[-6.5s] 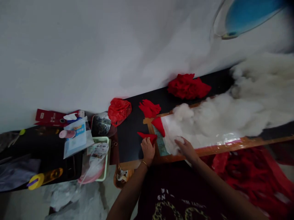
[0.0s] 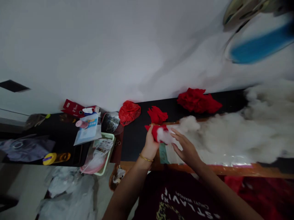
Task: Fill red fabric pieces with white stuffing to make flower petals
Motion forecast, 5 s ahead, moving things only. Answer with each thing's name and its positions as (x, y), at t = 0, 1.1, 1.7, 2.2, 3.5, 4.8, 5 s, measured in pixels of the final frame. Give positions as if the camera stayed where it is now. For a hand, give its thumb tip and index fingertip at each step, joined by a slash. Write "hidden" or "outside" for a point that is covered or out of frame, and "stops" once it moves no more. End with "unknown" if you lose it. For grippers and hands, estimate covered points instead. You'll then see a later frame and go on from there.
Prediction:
red fabric petal cone: (155, 131) (168, 131) (164, 134) (169, 135) (168, 137) (133, 143) (128, 140)
tuft of white stuffing: (165, 136) (171, 137) (170, 138) (175, 137) hidden (139, 150) hidden
left hand: (154, 124)/(157, 125) (167, 125)/(170, 125) (167, 130)/(166, 130) (170, 131)/(170, 132) (170, 133)/(167, 128) (129, 132)/(133, 128) (121, 130)/(123, 126)
right hand: (174, 143)/(168, 137) (176, 138)/(170, 135) (175, 150)/(167, 142) unknown

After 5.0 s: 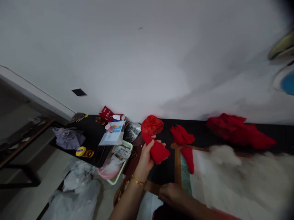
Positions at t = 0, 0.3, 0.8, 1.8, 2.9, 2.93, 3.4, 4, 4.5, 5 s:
red fabric petal cone: (158, 151) (162, 151) (177, 154) (183, 155) (187, 156) (187, 156) (192, 158) (203, 172) (204, 165) (201, 163)
left hand: (153, 140)/(154, 137) (159, 140)/(160, 140) (181, 151)/(177, 143) (186, 153)/(183, 151) (191, 156)/(186, 149) (192, 156)/(187, 149) (199, 168)/(195, 156) (209, 175)/(208, 171) (211, 164)/(206, 158) (200, 155)/(199, 156)
right hand: (160, 188)/(162, 195) (177, 169)/(167, 160) (174, 166)/(173, 151) (192, 163)/(189, 154) (201, 178)/(192, 168) (201, 178)/(193, 168) (211, 179)/(205, 170) (218, 161)/(201, 157) (209, 171)/(206, 159) (210, 174)/(214, 158)

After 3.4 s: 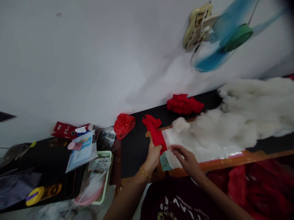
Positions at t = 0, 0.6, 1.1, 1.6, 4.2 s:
red fabric petal cone: (158, 141) (167, 148) (167, 142) (165, 141) hidden
left hand: (164, 146)/(160, 137) (171, 148)/(170, 145) (170, 139)/(167, 135) (163, 135)/(164, 136) unknown
right hand: (173, 151)/(169, 145) (174, 134)/(164, 136) (172, 144)/(168, 136) (172, 146)/(172, 133) (189, 152)/(186, 151)

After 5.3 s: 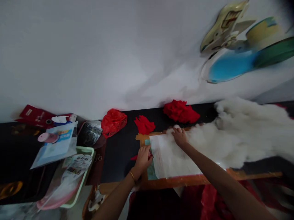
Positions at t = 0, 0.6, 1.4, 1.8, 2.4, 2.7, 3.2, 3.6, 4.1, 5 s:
red fabric petal cone: (137, 158) (144, 156) (144, 156) (144, 156) (144, 156) (144, 156) (143, 149) (148, 148) (143, 148) (160, 165)
small ball of white stuffing: (175, 130) (169, 146) (165, 160) (164, 166) (163, 171) (164, 151) (150, 153) (153, 155) (158, 157) hidden
right hand: (176, 134)/(171, 133) (170, 151)/(166, 141) (164, 154)/(162, 154) (164, 163)/(164, 166) (164, 167)/(161, 167) (163, 150)/(162, 151) (151, 154)/(150, 154) (155, 148)/(154, 147) (159, 157)/(157, 150) (155, 174)/(150, 160)

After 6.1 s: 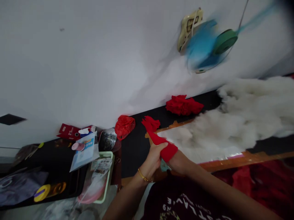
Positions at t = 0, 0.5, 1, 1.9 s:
red fabric petal cone: (164, 147) (158, 142) (156, 136) (155, 146)
small ball of white stuffing: hidden (167, 145) (157, 138) hidden
left hand: (169, 143)/(167, 139) (156, 134)/(159, 135) (150, 132)/(156, 132) (174, 148)/(167, 134)

